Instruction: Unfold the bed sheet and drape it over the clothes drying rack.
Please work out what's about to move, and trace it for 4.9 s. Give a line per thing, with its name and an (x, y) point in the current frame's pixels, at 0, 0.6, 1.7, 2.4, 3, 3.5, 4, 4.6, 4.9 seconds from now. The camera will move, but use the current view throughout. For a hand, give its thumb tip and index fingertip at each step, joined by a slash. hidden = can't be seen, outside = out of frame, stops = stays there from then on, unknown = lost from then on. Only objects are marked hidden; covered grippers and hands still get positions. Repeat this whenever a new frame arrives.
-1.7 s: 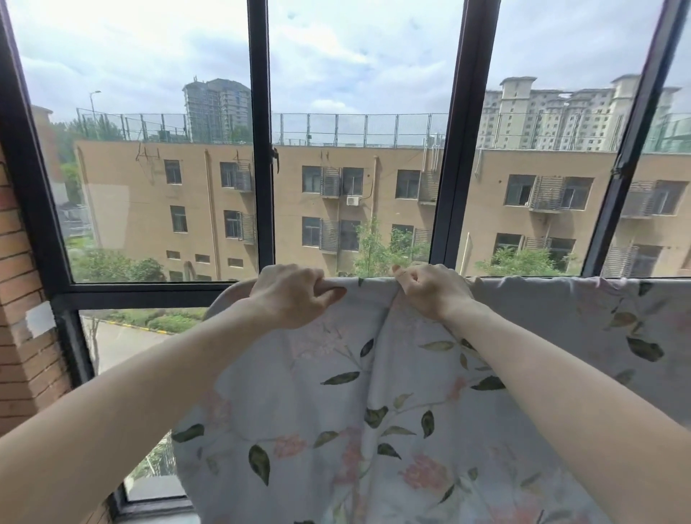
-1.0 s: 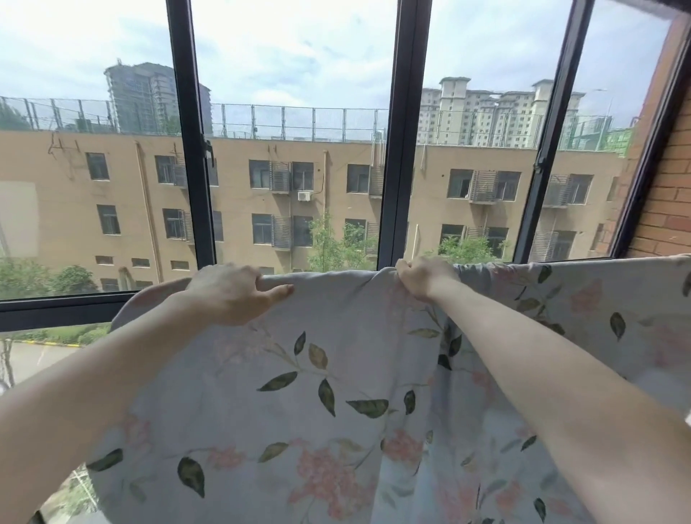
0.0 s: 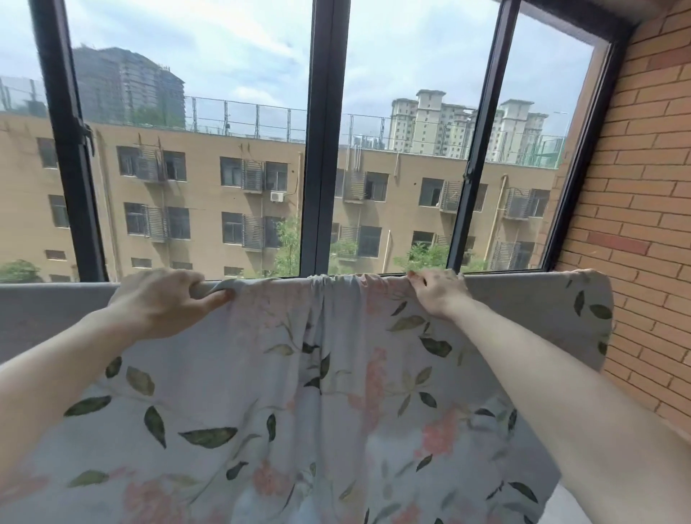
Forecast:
light blue floral bed sheet: (318, 394) (342, 388) (421, 359) (492, 353) (503, 353) (488, 354) (483, 356) (466, 365) (456, 364)
left hand: (231, 289)/(190, 302) (251, 277)/(200, 303) (444, 280)/(419, 290) (457, 272)/(422, 295) (457, 270)/(421, 294) (445, 270)/(416, 297) (456, 271)/(429, 299) (446, 273)/(411, 302) (443, 273)/(406, 300)
right hand: (410, 271)/(419, 272) (430, 266)/(436, 278) (443, 271)/(451, 286) (558, 268)/(559, 284) (567, 263)/(566, 281) (528, 261)/(539, 282) (553, 252)/(538, 265) (500, 267)/(523, 281) (539, 261)/(540, 284)

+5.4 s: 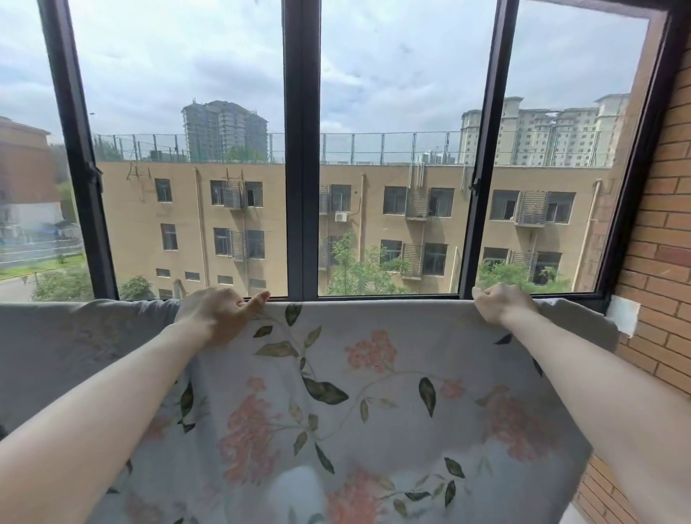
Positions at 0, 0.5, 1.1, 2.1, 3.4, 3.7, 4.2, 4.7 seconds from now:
light blue floral bed sheet: (324, 411) (298, 407) (230, 416) (57, 401) outside outside outside outside
left hand: (268, 294)/(224, 321) (296, 293)/(261, 322) (139, 305)/(129, 308) (76, 313)/(69, 315) outside outside outside outside
right hand: (476, 286)/(482, 313) (338, 296)/(345, 319) (345, 299)/(353, 328) (89, 311)/(98, 304) (95, 291)/(97, 322) (52, 294)/(92, 295) outside outside

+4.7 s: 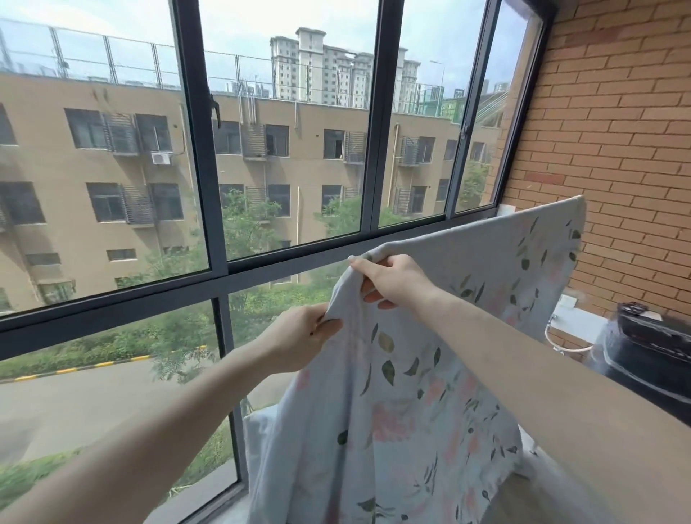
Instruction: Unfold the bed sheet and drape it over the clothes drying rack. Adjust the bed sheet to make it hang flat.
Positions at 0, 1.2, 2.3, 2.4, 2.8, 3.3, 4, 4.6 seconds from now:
light blue floral bed sheet: (421, 362) (547, 367) (528, 416) (524, 412) (488, 380) (485, 353) (570, 429) (593, 417)
left hand: (335, 320)/(318, 333) (636, 448)/(569, 445) (520, 392)/(509, 398) (525, 396)/(514, 400) (532, 385)/(527, 385) (519, 411)/(522, 415) (542, 396)/(546, 403) (549, 383)/(549, 390)
right hand: (350, 256)/(361, 273) (619, 337)/(641, 363) (639, 415)/(657, 427) (656, 424)/(673, 436) (677, 437)/(674, 430) (623, 458)/(679, 419) (477, 423)/(489, 387) (468, 439)/(487, 486)

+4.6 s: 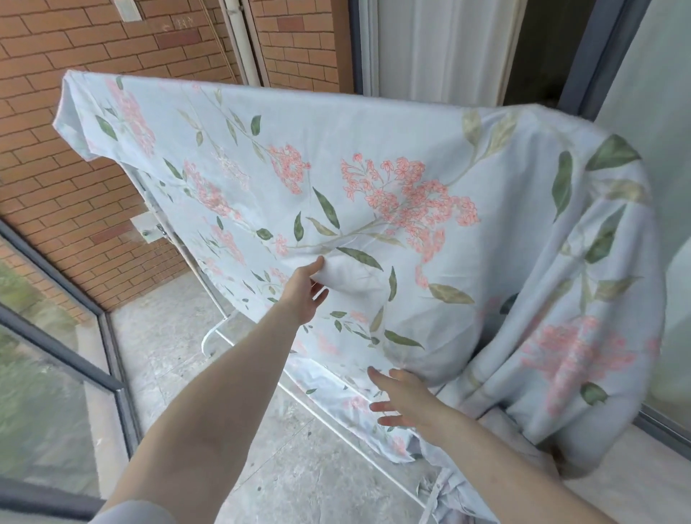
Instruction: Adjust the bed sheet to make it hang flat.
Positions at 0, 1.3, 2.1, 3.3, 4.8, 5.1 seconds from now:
light blue floral bed sheet: (367, 248) (343, 243) (375, 271) (397, 308) (419, 331) (402, 311)
left hand: (327, 260)/(327, 265) (290, 322)/(271, 335) (300, 348)/(290, 359) (353, 415)/(351, 414) (364, 428)/(362, 449) (325, 430)/(323, 426)
right hand: (365, 367)/(387, 367) (380, 369)/(377, 386) (371, 398)/(370, 412) (376, 452)/(394, 476) (426, 486)/(415, 497) (393, 470)/(394, 481)

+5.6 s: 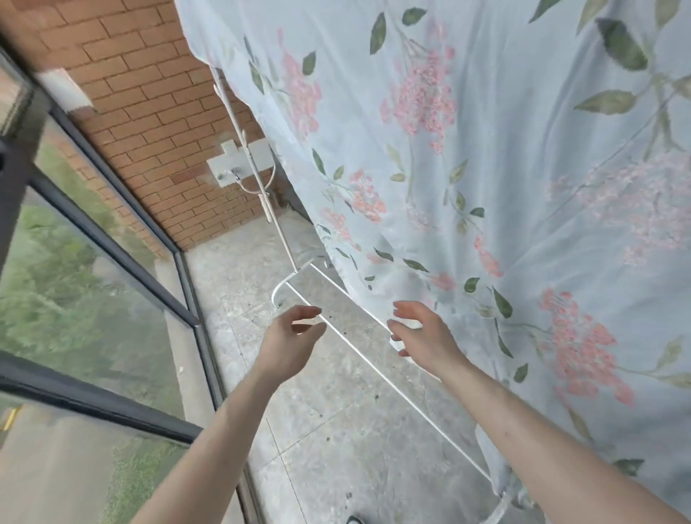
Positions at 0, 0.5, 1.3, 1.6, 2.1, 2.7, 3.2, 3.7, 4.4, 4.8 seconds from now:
light blue floral bed sheet: (486, 216) (486, 216) (486, 216) (486, 216) (338, 118) (324, 111) (322, 119) (318, 122) (312, 108) (306, 110)
left hand: (323, 322)/(322, 312) (256, 244)/(255, 235) (217, 131)/(215, 128) (226, 101)/(222, 102) (215, 67)/(223, 74) (211, 113)/(204, 119) (225, 140)/(220, 144) (224, 143)/(223, 149) (211, 152)/(213, 158) (209, 149)/(210, 157)
right hand: (391, 320)/(392, 303) (305, 245)/(311, 227) (253, 139)/(263, 134) (260, 124)/(275, 133) (281, 125)/(282, 130) (277, 154)/(278, 161) (282, 179)/(281, 184) (280, 193)/(279, 199) (267, 174)/(268, 185) (276, 170)/(275, 176)

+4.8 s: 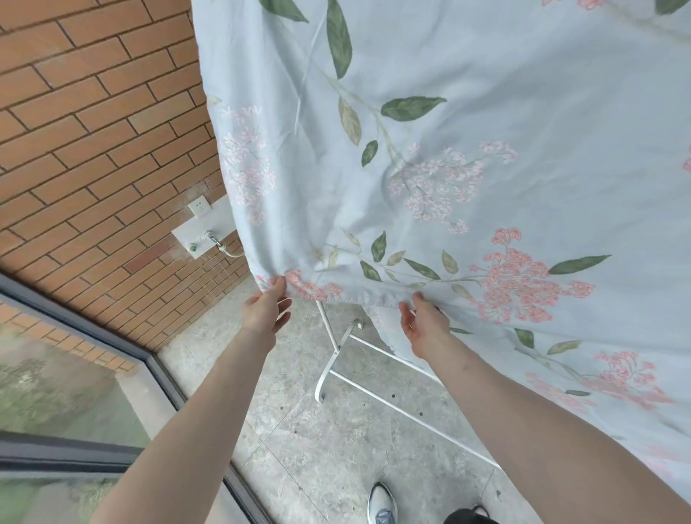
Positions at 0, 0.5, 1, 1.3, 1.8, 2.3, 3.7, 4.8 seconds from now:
light blue floral bed sheet: (453, 189) (428, 204) (403, 224) (402, 233) (408, 232) outside stops
left hand: (285, 279)/(283, 287) (296, 273)/(292, 283) (301, 284)/(299, 293) (308, 295)/(308, 303) (323, 308)/(317, 317) (304, 297)/(293, 293) (429, 388)/(420, 375) outside
right hand: (414, 292)/(414, 301) (406, 306)/(405, 319) (398, 318)/(395, 329) (402, 327)/(399, 338) (416, 341)/(414, 351) (405, 344)/(408, 336) (535, 432)/(536, 419) outside

